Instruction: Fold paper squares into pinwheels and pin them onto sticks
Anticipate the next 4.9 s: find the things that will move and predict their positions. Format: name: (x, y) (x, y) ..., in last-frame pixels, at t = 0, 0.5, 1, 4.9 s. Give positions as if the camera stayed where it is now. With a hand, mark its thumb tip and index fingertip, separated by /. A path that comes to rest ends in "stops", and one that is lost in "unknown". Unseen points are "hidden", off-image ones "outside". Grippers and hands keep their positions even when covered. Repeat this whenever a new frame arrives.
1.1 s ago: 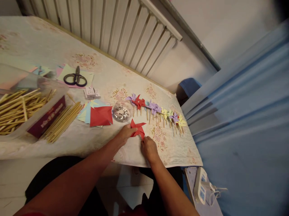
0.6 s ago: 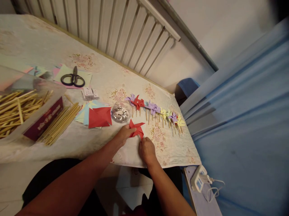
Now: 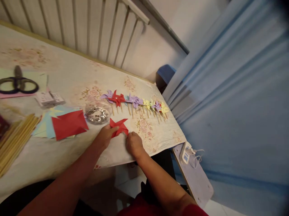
right hand: (129, 138)/(128, 138) (129, 138)/(128, 138) (133, 137)/(132, 139) (123, 130)/(123, 134)

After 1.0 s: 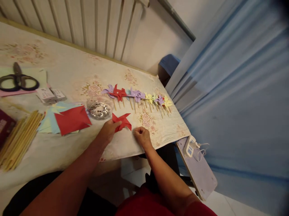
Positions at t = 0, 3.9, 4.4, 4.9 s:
right hand: (136, 131)/(135, 133) (125, 124)/(125, 128) stops

